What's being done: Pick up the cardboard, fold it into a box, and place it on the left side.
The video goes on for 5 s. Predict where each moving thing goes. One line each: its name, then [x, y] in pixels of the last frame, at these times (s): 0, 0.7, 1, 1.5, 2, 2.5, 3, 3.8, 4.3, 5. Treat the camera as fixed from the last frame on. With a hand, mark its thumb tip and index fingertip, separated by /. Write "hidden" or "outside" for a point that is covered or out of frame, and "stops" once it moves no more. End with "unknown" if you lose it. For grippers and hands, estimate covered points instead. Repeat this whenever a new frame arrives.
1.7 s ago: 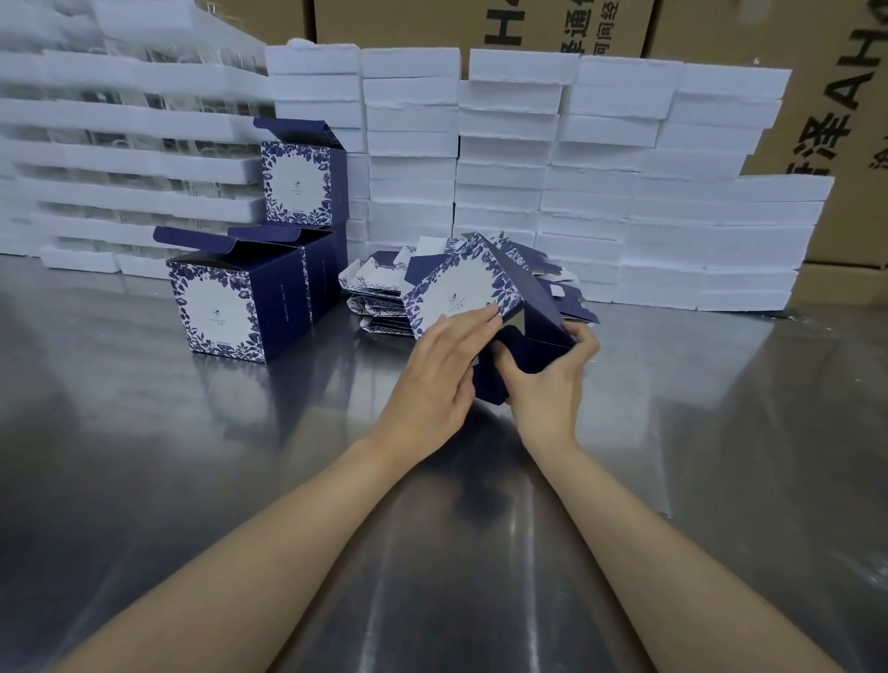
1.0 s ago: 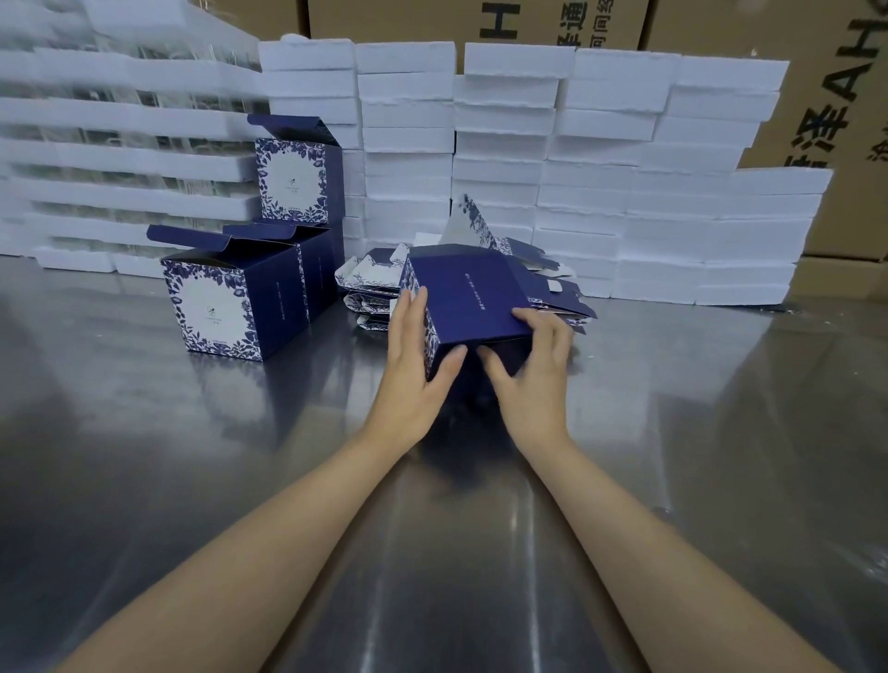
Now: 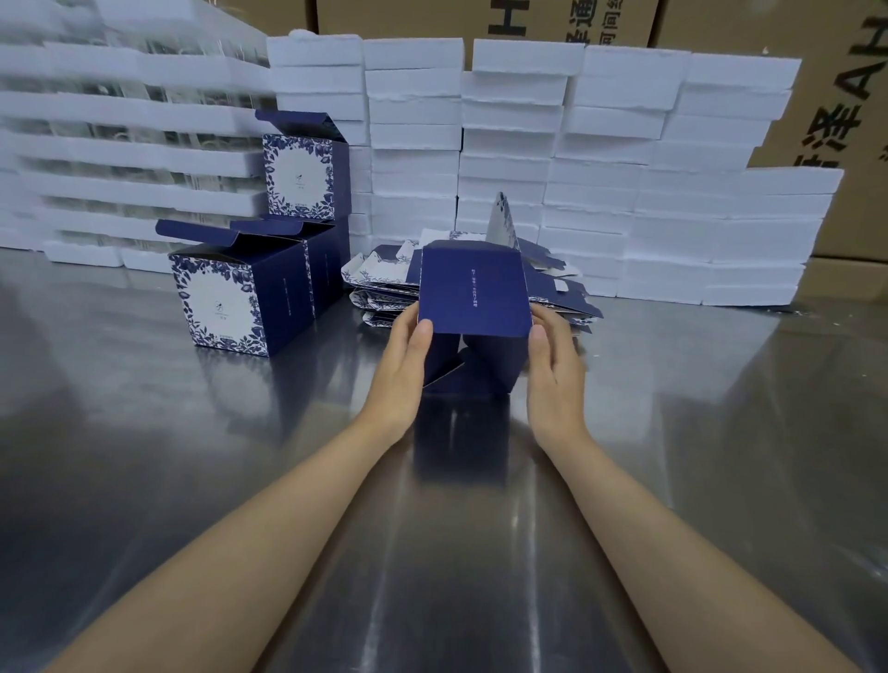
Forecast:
navy floral cardboard box: [473, 314] [466, 318] [465, 335] [475, 323] [479, 311] [458, 327] [464, 330] [490, 339] [545, 320] [567, 328]
left hand: [430, 317]/[429, 298] [435, 349]/[381, 306] [460, 370]/[417, 304] [431, 320]/[425, 320] [382, 301]/[338, 286] [407, 357]/[420, 362] [409, 351]/[413, 324] [433, 334]/[436, 310] [450, 357]/[451, 304] [466, 365]/[470, 313]
right hand: [535, 327]/[524, 303] [532, 345]/[528, 324] [513, 324]/[509, 310] [499, 340]/[524, 306] [571, 323]/[562, 314] [522, 331]/[551, 299] [507, 335]/[506, 314] [530, 284]/[510, 272] [504, 352]/[491, 351] [519, 348]/[524, 330]

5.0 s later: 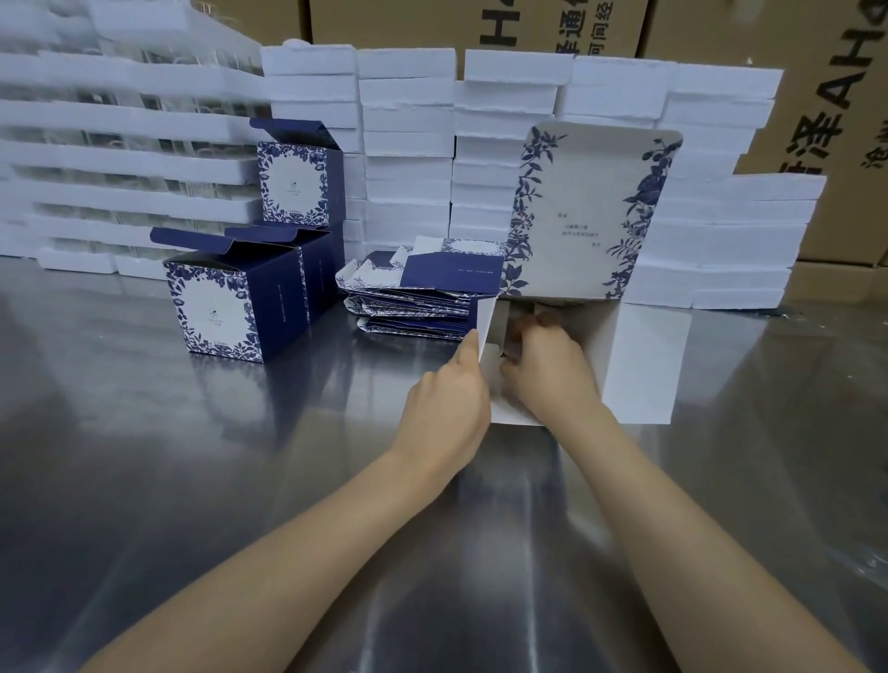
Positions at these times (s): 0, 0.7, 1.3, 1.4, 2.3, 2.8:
navy floral cardboard box: [558, 333] [565, 338] [575, 343] [581, 348] [515, 379] [493, 375]
left hand: [459, 370]/[463, 319] [466, 371]/[469, 327] [467, 384]/[474, 323] [470, 386]/[483, 320] [443, 329]/[449, 349] [435, 316]/[465, 337]
right hand: [511, 353]/[516, 335] [543, 356]/[534, 339] [561, 359]/[561, 331] [560, 360]/[566, 331] [522, 362]/[503, 359] [501, 381]/[490, 375]

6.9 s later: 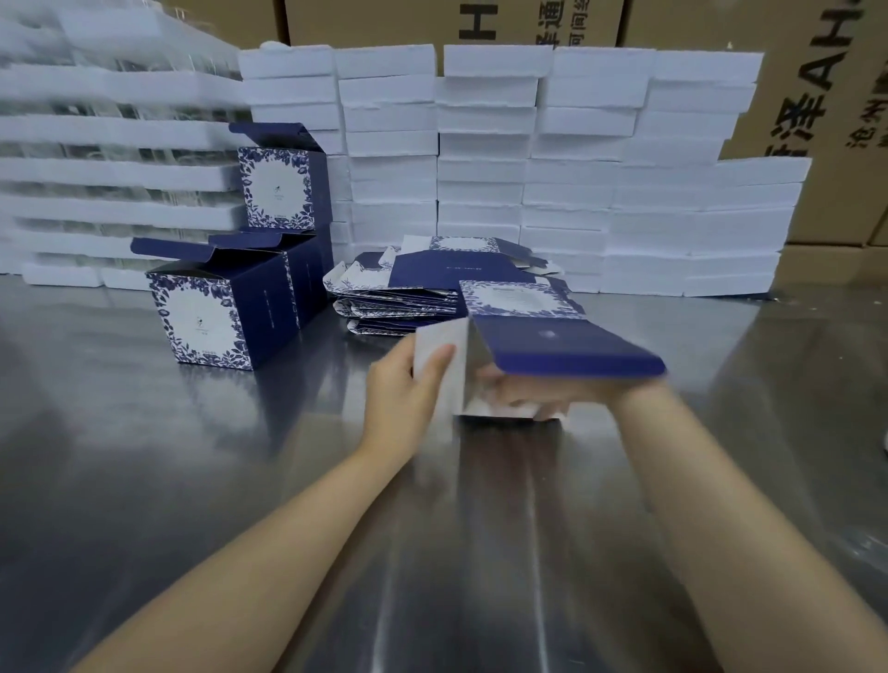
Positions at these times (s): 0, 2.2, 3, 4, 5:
navy floral cardboard box: [516, 347] [479, 405] [491, 396] [476, 391] [449, 378]
left hand: [446, 346]/[452, 336] [404, 292]/[435, 290] [430, 315]/[420, 278] [415, 316]/[433, 315] [442, 305]/[443, 320]
right hand: [501, 391]/[475, 371] [558, 277]/[540, 284] [520, 297]/[510, 310] [522, 302]/[494, 310] [462, 328]/[454, 313]

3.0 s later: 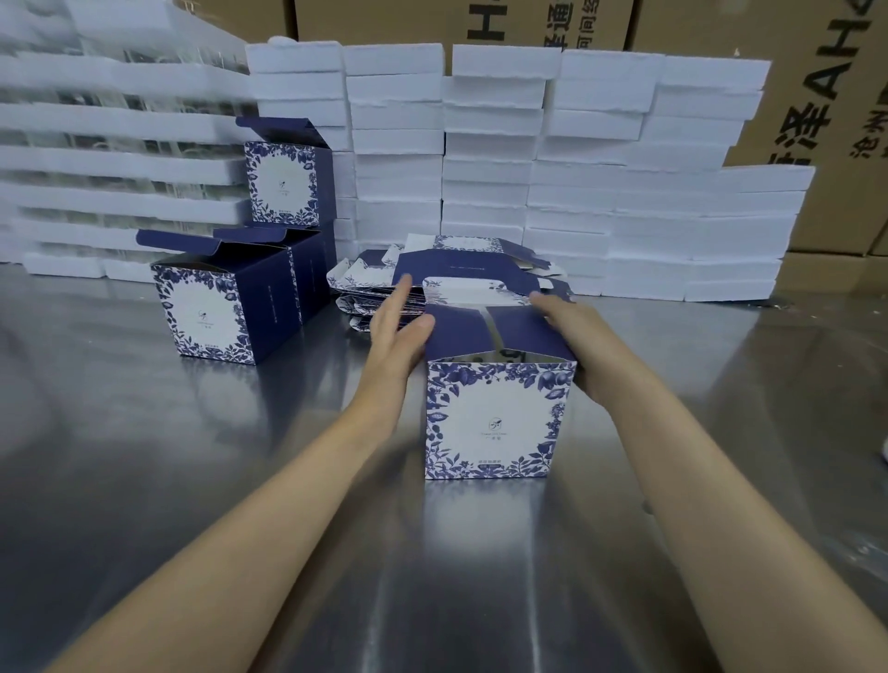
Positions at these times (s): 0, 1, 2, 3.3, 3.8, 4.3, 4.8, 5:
navy floral cardboard box: [495, 395] [481, 390] [454, 377] [441, 380] [454, 373] [449, 362] [443, 378] [444, 379]
left hand: [436, 314]/[427, 277] [421, 314]/[439, 314] [449, 304]/[450, 319] [417, 274]/[419, 287] [420, 321]/[438, 328] [403, 294]/[401, 290] [410, 324]/[416, 296] [413, 326]/[421, 296]
right hand: [525, 298]/[515, 311] [527, 303]/[500, 310] [468, 328]/[460, 312] [474, 279]/[475, 291] [492, 286]/[481, 287] [487, 304]/[490, 316] [488, 344]/[477, 296] [490, 337]/[467, 303]

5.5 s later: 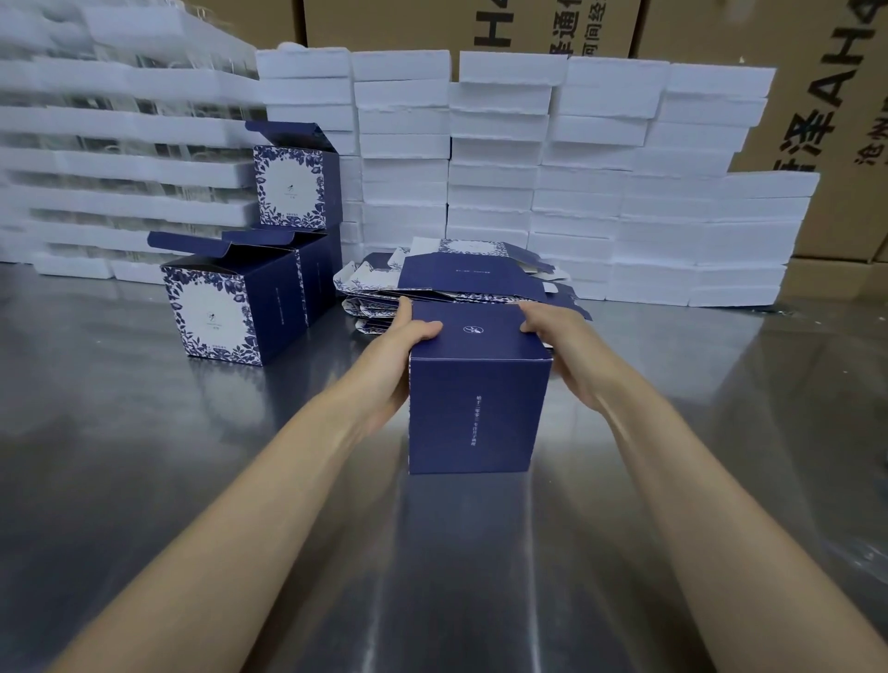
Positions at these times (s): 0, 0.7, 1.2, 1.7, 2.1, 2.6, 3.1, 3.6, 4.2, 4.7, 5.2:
navy floral cardboard box: [476, 389] [479, 389] [461, 375] [460, 365] [458, 363] [443, 354] [284, 150] [260, 195] [253, 186] stops
left hand: [441, 329]/[414, 294] [439, 328]/[424, 290] [431, 327]/[434, 297] [470, 336]/[457, 329] [498, 376]/[452, 321] [477, 383]/[430, 324] [312, 148]/[235, 107] [294, 201]/[250, 147] [424, 339]/[426, 320] [417, 377]/[439, 378] [478, 394]/[482, 395]
right hand: [521, 330]/[512, 335] [519, 310]/[513, 316] [530, 319]/[480, 307] [479, 355]/[474, 339] [493, 357]/[477, 327] [503, 359]/[490, 314] [459, 386]/[439, 379] [442, 389]/[427, 390] [439, 395]/[434, 403] [481, 356]/[471, 334] [482, 335]/[488, 295]

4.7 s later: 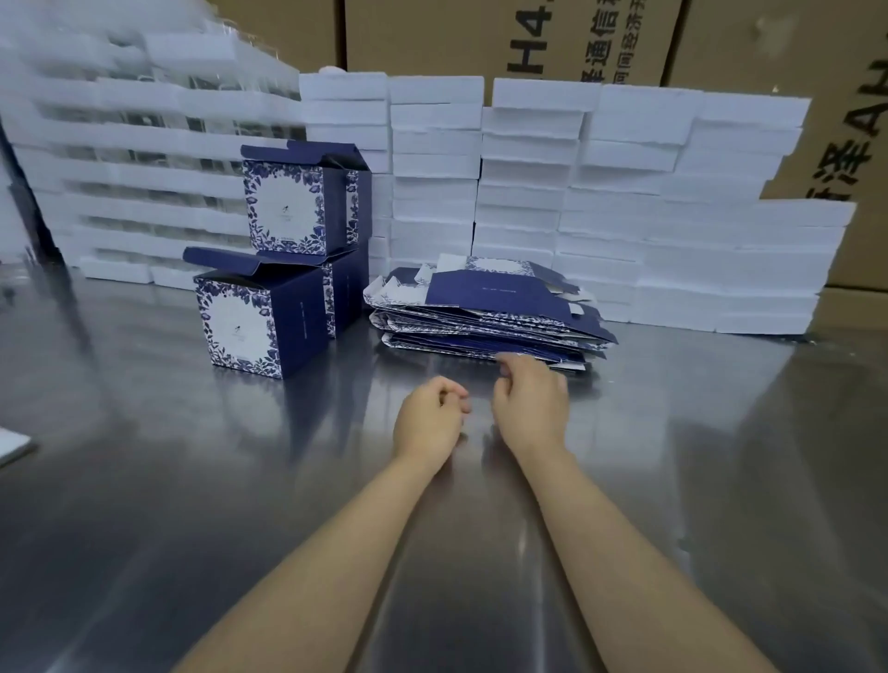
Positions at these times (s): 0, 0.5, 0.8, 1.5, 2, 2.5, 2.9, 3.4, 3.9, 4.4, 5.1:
navy floral cardboard box blank: [490, 291] [490, 291] [490, 287] [558, 328] [487, 400] [480, 410] [482, 413] [503, 365] [541, 346] [509, 335] [472, 349]
left hand: [444, 395]/[466, 397] [504, 415]/[508, 416] [509, 413]/[516, 416] [468, 361]/[470, 354] [408, 342]/[458, 360] [490, 408]/[475, 386] [423, 395]/[390, 374] [458, 348]/[439, 307] [475, 393]/[481, 332] [445, 361]/[448, 344] [389, 339]/[403, 340]
right hand: [508, 376]/[498, 354] [507, 354]/[514, 315] [515, 349]/[513, 312] [641, 299]/[620, 255] [471, 405]/[489, 374] [489, 410]/[492, 386] [525, 395]/[546, 376] [611, 350]/[566, 352] [573, 370]/[554, 359] [541, 356]/[540, 332] [550, 405]/[518, 377]

